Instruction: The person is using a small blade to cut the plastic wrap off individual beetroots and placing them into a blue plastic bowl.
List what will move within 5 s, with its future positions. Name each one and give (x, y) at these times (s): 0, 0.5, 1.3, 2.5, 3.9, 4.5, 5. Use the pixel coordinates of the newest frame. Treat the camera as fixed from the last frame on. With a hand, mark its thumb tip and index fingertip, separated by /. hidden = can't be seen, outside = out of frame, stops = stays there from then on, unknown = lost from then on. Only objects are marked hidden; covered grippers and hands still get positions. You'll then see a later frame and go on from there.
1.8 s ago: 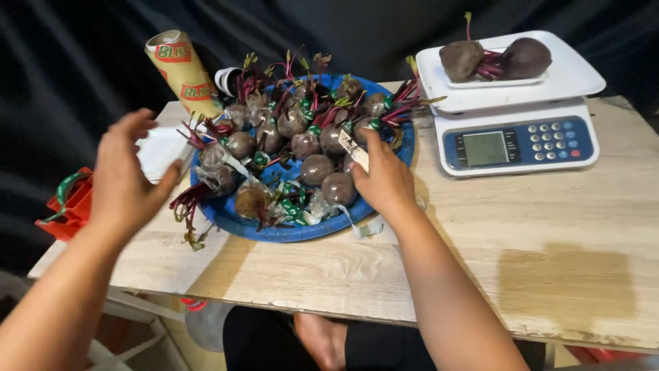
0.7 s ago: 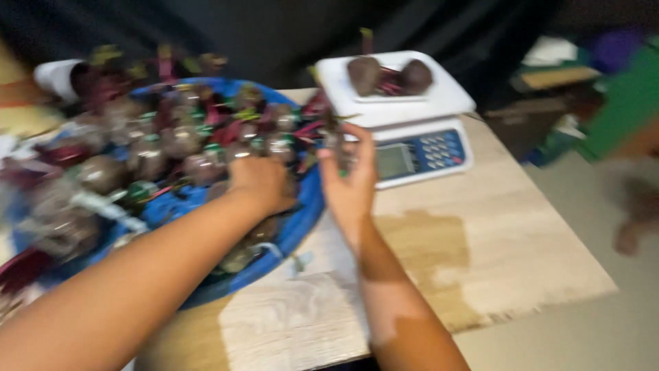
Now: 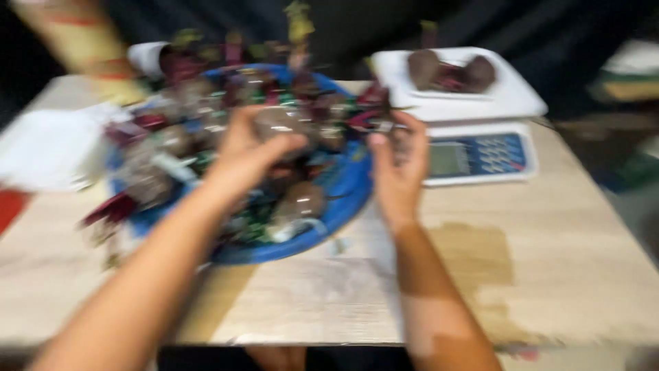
utility knife with green end: (389, 129) (357, 141) (303, 134) (321, 151) (325, 126) (328, 128) (338, 127)
plastic-wrapped beetroot: (278, 126) (159, 141) (194, 164) (215, 164) stops
strip of green tape: hidden (187, 95) hidden hidden (250, 126) (253, 126) (256, 127)
left hand: (306, 138)/(273, 113) (210, 131)/(213, 123) (256, 168)/(223, 133) (267, 170)/(232, 140) (267, 169)/(229, 135) (239, 183)/(239, 138) (263, 169)/(228, 132)
right hand: (378, 137)/(397, 118) (352, 150)/(359, 126) (298, 149)/(291, 119) (319, 161)/(315, 156) (317, 135)/(311, 112) (319, 142)/(325, 123) (339, 138)/(337, 120)

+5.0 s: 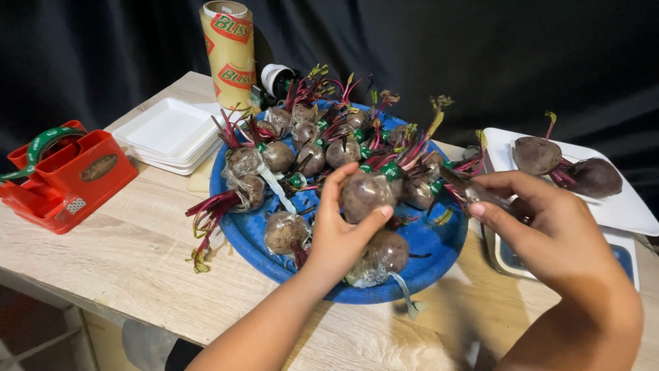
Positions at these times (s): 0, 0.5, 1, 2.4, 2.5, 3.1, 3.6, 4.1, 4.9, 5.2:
utility knife with green end: (474, 194) (467, 198) (458, 198) (450, 185) (442, 197) (411, 206) stops
plastic-wrapped beetroot: (368, 198) (375, 204) (364, 199) (368, 215) (365, 212) (358, 208) stops
strip of green tape: (389, 171) (388, 175) (373, 174) (384, 185) (379, 181) (373, 176) stops
left hand: (387, 212)/(357, 167) (364, 189)/(368, 189) (341, 180)/(379, 191) (358, 191)/(400, 217) (353, 191)/(397, 212) (345, 185)/(386, 202) (346, 185)/(390, 212) stops
right hand: (475, 206)/(471, 186) (461, 208)/(454, 193) (451, 209)/(452, 191) (444, 196)/(446, 175) (436, 209)/(437, 189) (393, 212)/(379, 182) (397, 212)/(379, 180) (396, 209)/(378, 181) stops

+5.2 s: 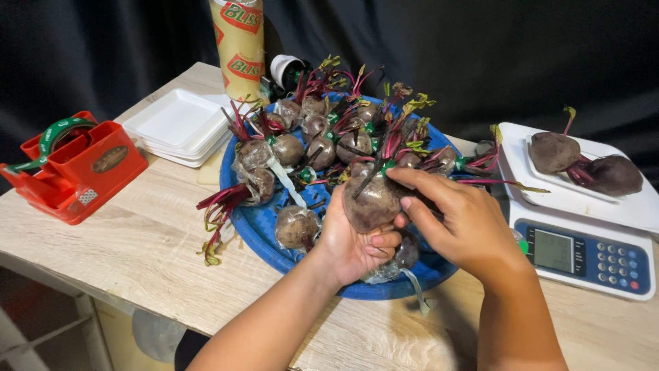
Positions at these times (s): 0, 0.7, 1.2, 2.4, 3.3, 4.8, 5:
utility knife with green end: (427, 204) (428, 206) (419, 196) (423, 194) hidden outside outside
plastic-wrapped beetroot: (371, 202) (368, 199) (364, 195) (369, 195) (352, 186) (337, 183) (342, 195)
strip of green tape: (387, 167) (383, 163) (374, 156) (379, 158) (355, 154) hidden (347, 160)
left hand: (354, 178)/(400, 209) (354, 177)/(398, 204) (341, 171)/(391, 199) (341, 166)/(395, 200) (325, 178)/(381, 174) (310, 166)/(366, 172) (318, 177)/(366, 189)
right hand: (410, 203)/(392, 173) (408, 201)/(389, 173) (399, 187)/(382, 161) (400, 190)/(383, 166) outside outside outside/(596, 360)

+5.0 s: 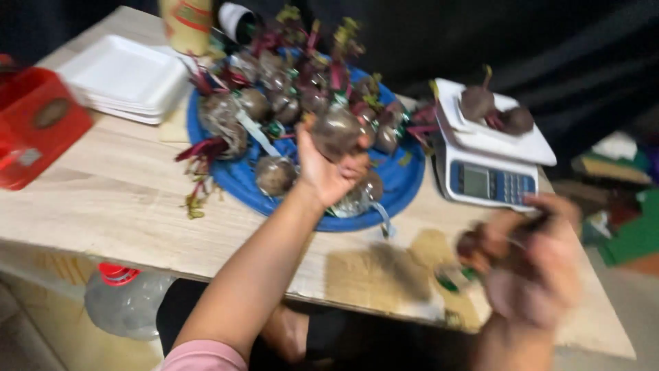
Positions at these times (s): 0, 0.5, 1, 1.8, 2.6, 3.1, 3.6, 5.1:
utility knife with green end: (484, 258) (388, 117) (394, 126) (407, 118) (417, 125) (424, 137) (426, 144) (434, 158)
plastic-wrapped beetroot: (336, 133) (348, 135) (352, 143) (360, 125) (372, 136) (379, 143) (385, 138) (363, 136)
strip of green tape: (340, 101) (358, 105) (357, 114) (363, 95) (378, 105) (389, 113) (394, 111) (374, 108)
left hand: (313, 118)/(357, 126) (323, 114)/(366, 126) (327, 119)/(368, 133) (347, 118)/(362, 126) (361, 129)/(376, 137) (381, 135)/(377, 141) (390, 135)/(381, 138) (339, 116)/(381, 125)
right hand: (539, 245)/(530, 203) (377, 123)/(367, 92) (382, 125)/(367, 101) (391, 109)/(381, 93) (408, 125)/(400, 97) (412, 132)/(406, 107) (413, 132)/(406, 113) (435, 126)/(423, 103)

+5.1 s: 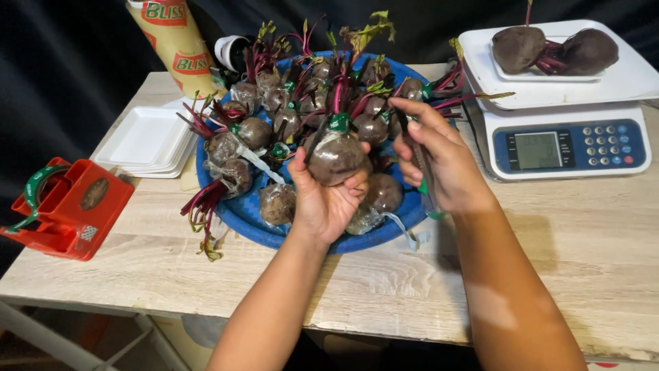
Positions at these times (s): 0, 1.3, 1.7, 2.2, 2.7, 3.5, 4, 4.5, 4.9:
utility knife with green end: (421, 165) (410, 146) (456, 170) (430, 167) (427, 162) (447, 153) (446, 169) (421, 179) (409, 149)
plastic-wrapped beetroot: (336, 157) (358, 177) (386, 199) (355, 169) (344, 163) (352, 166) (351, 164) (360, 168) (354, 164)
strip of green tape: (339, 123) (378, 145) (414, 192) (372, 157) (360, 140) (375, 126) (387, 110) (394, 125) (380, 126)
left hand: (299, 146)/(357, 137) (335, 149)/(381, 158) (399, 219)/(399, 182) (378, 183)/(352, 146) (343, 156)/(336, 145) (343, 155)/(346, 158) (375, 166)/(336, 142) (390, 178)/(343, 142) (372, 167)/(338, 144)
right hand: (410, 127)/(392, 101) (398, 132)/(388, 127) (457, 165)/(435, 158) (400, 165)/(382, 156) (401, 161)/(382, 154) (415, 125)/(399, 108) (437, 122)/(422, 99) (400, 144)/(388, 130) (393, 140)/(381, 121)

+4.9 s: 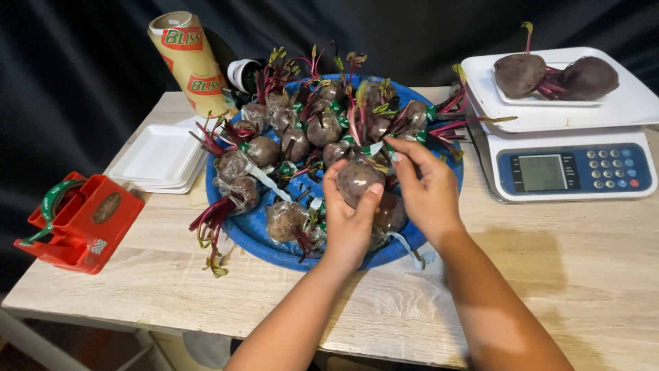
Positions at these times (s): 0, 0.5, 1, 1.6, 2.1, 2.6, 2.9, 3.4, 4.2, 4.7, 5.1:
utility knife with green end: (414, 168) (431, 159) (502, 187) (498, 165) (446, 166) (439, 171) (421, 167) (422, 167) (443, 156) (419, 166) (419, 181)
plastic-wrapped beetroot: (360, 181) (373, 187) (386, 216) (343, 173) (357, 172) (364, 172) (365, 176) (366, 177) (356, 169) stops
strip of green tape: (386, 145) (397, 145) (466, 159) (478, 126) (406, 146) hidden hidden hidden hidden hidden hidden
left hand: (378, 185)/(345, 162) (365, 177)/(372, 176) (398, 233)/(400, 201) (365, 182)/(335, 153) (348, 175)/(351, 159) (364, 178)/(355, 158) (389, 194)/(351, 151) (388, 197)/(347, 156) (340, 167)/(360, 168) (323, 156)/(371, 167) (332, 159)/(370, 173)
right hand: (398, 159)/(387, 141) (417, 147)/(408, 135) (491, 162)/(470, 148) (494, 139)/(491, 111) (428, 167)/(424, 144) (410, 167)/(418, 146) (394, 166)/(396, 165) (400, 168)/(398, 166) (419, 154)/(417, 146) (407, 171)/(404, 156) (395, 179)/(405, 161)

